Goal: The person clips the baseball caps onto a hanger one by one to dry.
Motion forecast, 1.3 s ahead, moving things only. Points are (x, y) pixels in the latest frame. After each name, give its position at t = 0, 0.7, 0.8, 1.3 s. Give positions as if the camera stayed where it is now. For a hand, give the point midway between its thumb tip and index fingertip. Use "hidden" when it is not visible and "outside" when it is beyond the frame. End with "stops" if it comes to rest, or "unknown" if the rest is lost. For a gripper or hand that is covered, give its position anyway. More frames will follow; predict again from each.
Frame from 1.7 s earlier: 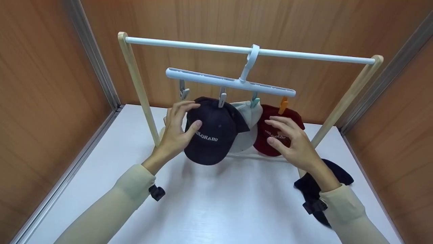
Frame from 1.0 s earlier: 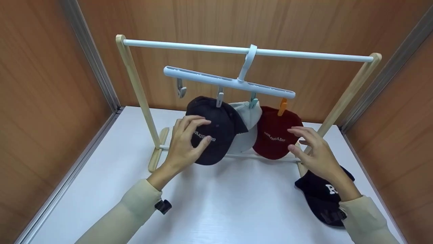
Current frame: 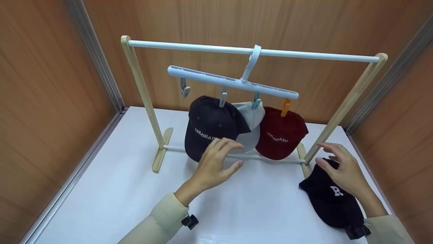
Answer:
left hand: (240, 155) (255, 159) (256, 160) (259, 159)
right hand: (315, 152) (325, 159) stops

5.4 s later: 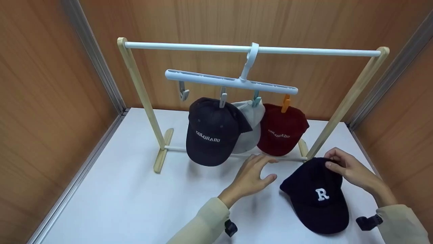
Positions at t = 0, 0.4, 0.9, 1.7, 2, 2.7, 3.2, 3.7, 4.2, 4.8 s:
black baseball cap with white R: (317, 195) (311, 194) (302, 191) (281, 188) (274, 187) (262, 187) (251, 187) (245, 188) (234, 186) (228, 188)
left hand: (274, 169) (276, 170) (277, 168) (269, 161) (264, 161) (258, 162) (249, 162) (243, 161) (232, 160) (221, 160)

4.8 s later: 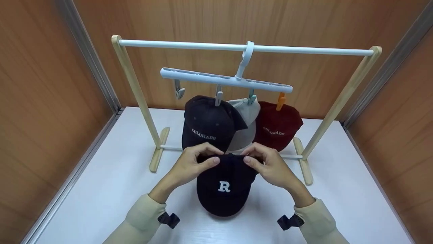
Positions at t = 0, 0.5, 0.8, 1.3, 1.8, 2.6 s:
black baseball cap with white R: (225, 185) (212, 184) (206, 181) (197, 174) (189, 164) (183, 147)
left hand: (217, 158) (200, 155) (192, 152) (184, 144) (174, 131) (169, 107)
right hand: (241, 159) (226, 157) (220, 153) (210, 147) (202, 135) (194, 116)

